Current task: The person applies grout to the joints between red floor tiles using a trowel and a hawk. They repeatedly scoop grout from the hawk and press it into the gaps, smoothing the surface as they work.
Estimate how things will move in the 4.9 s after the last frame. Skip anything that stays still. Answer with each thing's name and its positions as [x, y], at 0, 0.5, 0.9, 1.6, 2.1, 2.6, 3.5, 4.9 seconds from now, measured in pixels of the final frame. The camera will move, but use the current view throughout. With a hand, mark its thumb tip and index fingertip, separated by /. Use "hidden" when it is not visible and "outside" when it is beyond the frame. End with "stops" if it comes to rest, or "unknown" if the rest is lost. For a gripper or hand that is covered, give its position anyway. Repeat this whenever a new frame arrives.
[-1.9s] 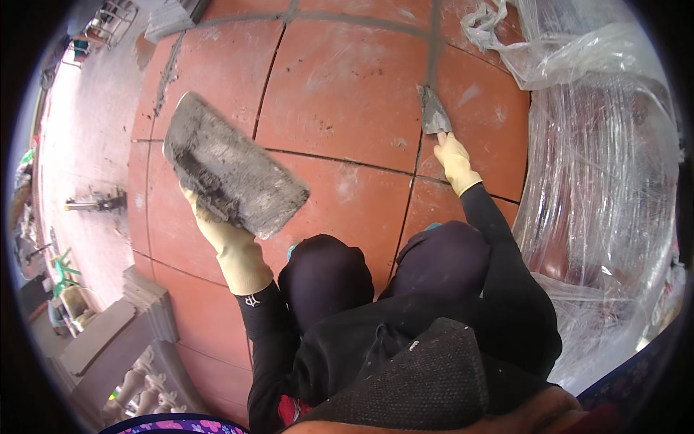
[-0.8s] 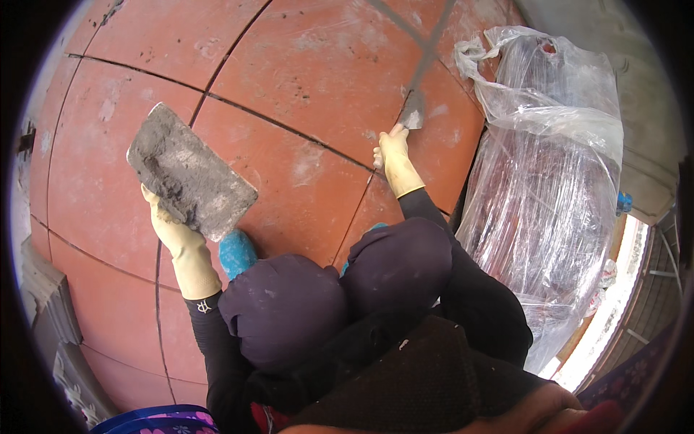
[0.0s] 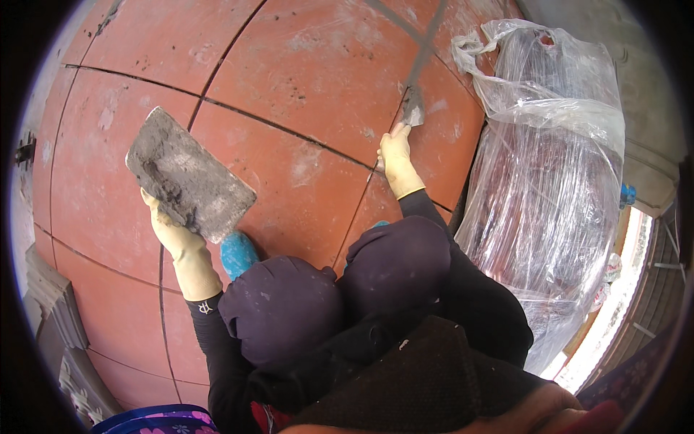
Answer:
rectangular hawk with grout: [189, 176] [188, 176] [186, 177] [186, 176] [183, 177] [183, 176] [166, 179] [130, 197]
pointed trowel with wooden handle: [410, 116] [394, 123] [401, 118] [405, 116] [410, 109] [414, 110] [183, 121] [187, 216]
left hand: [148, 190]/[153, 173] [145, 188]/[154, 171] [143, 190]/[155, 172] [144, 187]/[151, 170] [138, 190]/[148, 172] [137, 191]/[152, 170] [144, 210]/[155, 193] [112, 235]/[127, 165]
right hand: [387, 136]/[409, 127] [359, 149]/[389, 133] [370, 141]/[396, 129] [373, 138]/[400, 128] [388, 133]/[407, 121] [388, 132]/[412, 118] [240, 161]/[235, 138] [225, 222]/[209, 195]

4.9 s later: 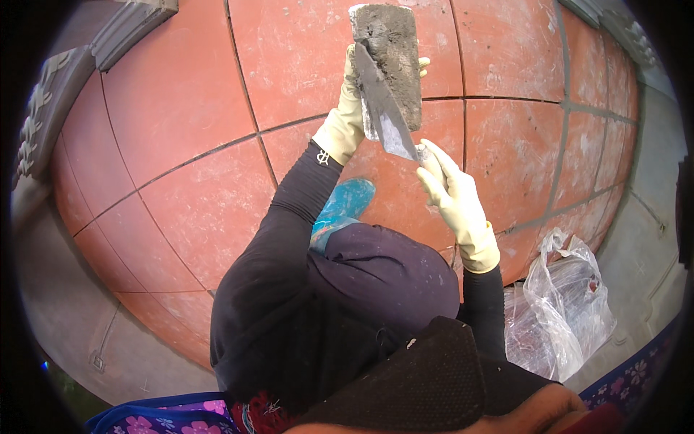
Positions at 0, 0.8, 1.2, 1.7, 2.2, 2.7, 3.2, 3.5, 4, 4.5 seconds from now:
rectangular hawk with grout: [393, 60] [371, 71] [398, 63] [389, 74] [387, 74] [391, 80] [414, 90] [419, 90] [414, 99] [419, 105]
pointed trowel with wooden handle: [393, 128] [411, 118] [397, 115] [434, 95] [450, 102] [457, 111] [445, 116] [445, 117] [435, 119] [455, 141]
left hand: [346, 47]/[410, 41] [334, 50]/[409, 34] [338, 55]/[417, 45] [340, 51]/[412, 33] [338, 54]/[391, 32] [345, 55]/[399, 42] [381, 63]/[431, 61] [396, 62]/[436, 63] [391, 64]/[429, 68] [381, 66]/[441, 78]
right hand: [420, 175]/[424, 145] [429, 174]/[434, 147] [424, 167]/[425, 139] [443, 157]/[455, 126] [450, 167]/[455, 137] [456, 150]/[453, 164] [439, 148]/[432, 159] [438, 145]/[430, 153] [434, 149]/[423, 154] [447, 171]/[422, 173]

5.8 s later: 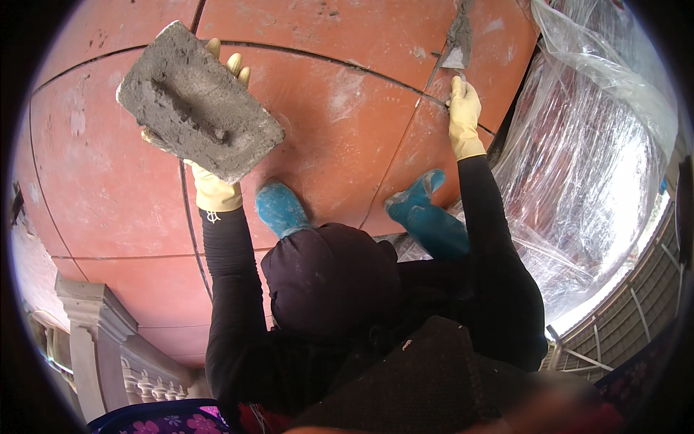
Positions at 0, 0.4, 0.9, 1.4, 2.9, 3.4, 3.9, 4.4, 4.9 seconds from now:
rectangular hawk with grout: [198, 103] [202, 103] [204, 105] hidden [212, 104] [211, 102] [210, 99] [208, 105] [209, 124]
pointed trowel with wooden handle: [457, 52] [459, 51] [461, 48] [462, 48] [471, 27] [463, 43] [465, 28] [456, 58] [462, 97]
right hand: [455, 78]/[455, 83] [459, 77]/[464, 81] [462, 75]/[464, 79] [461, 74]/[461, 79] [476, 48]/[486, 44] [468, 64]/[483, 56] [468, 52]/[479, 37] [460, 89]/[473, 69] [456, 114]/[470, 105]

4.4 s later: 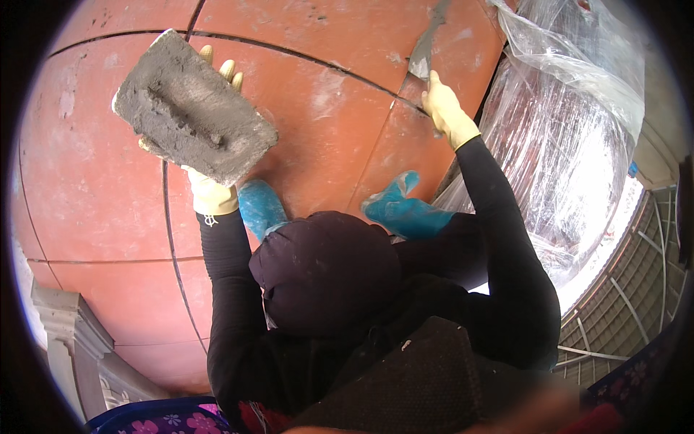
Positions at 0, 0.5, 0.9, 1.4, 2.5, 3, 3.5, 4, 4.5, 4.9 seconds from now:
rectangular hawk with grout: [193, 109] [194, 126] [195, 125] hidden [198, 118] stops
pointed trowel with wooden handle: [421, 65] [427, 102] [416, 102] [424, 73] [436, 66] [438, 71] [429, 64] [412, 84] [433, 73] [424, 97]
left hand: [135, 146]/[175, 60] [135, 167]/[177, 74] [139, 162]/[183, 74] unknown
right hand: [425, 94]/[437, 74] [422, 118]/[435, 109] [417, 125]/[423, 112] [426, 92]/[432, 80] [439, 88]/[434, 83] [444, 88]/[443, 85] [433, 80]/[447, 71] [409, 109]/[425, 95] [440, 91]/[445, 81] [435, 117]/[442, 104]

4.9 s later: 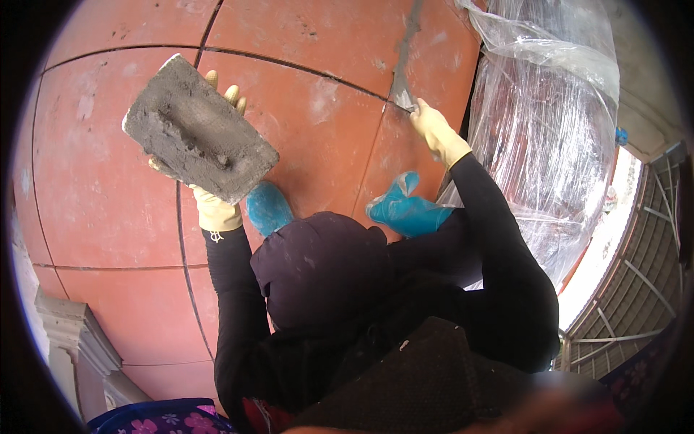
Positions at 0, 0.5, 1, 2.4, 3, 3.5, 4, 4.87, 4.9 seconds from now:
rectangular hawk with grout: [198, 129] [199, 130] [199, 130] [206, 126] [206, 128] [178, 118] [175, 116] [171, 122] [172, 122]
pointed trowel with wooden handle: [402, 94] [410, 76] [419, 44] [398, 101] [432, 62] [393, 33] [381, 30] [390, 52] [394, 45]
right hand: [416, 110]/[420, 99] [420, 91]/[425, 89] [427, 58]/[433, 54] [412, 131]/[409, 113] [439, 76]/[437, 85] [401, 44]/[398, 48] [390, 37]/[389, 52] [400, 67]/[406, 51] [402, 62]/[409, 46]

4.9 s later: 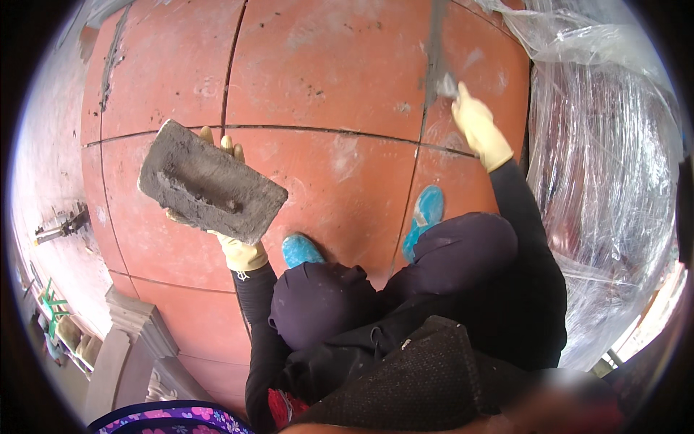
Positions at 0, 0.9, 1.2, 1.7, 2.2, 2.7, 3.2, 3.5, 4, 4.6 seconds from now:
pointed trowel with wooden handle: [446, 85] [444, 47] [438, 68] [435, 125] [445, 29] [441, 61] [433, 112] [437, 135] [447, 61] [450, 57]
left hand: [164, 220]/[180, 141] [166, 213]/[184, 139] [165, 215]/[182, 142] [163, 215]/[182, 138] [160, 221]/[183, 136] [164, 215]/[191, 129] [164, 212]/[185, 142] [159, 227]/[177, 143] [158, 234]/[180, 146] [167, 224]/[192, 139]
right hand: [456, 103]/[461, 84] [462, 62]/[465, 52] [448, 80]/[456, 81] [456, 153]/[453, 124] [460, 43]/[460, 31] [481, 115]/[479, 95] [447, 135]/[452, 122] [448, 164]/[454, 140] [462, 81]/[463, 70] [465, 78]/[463, 68]

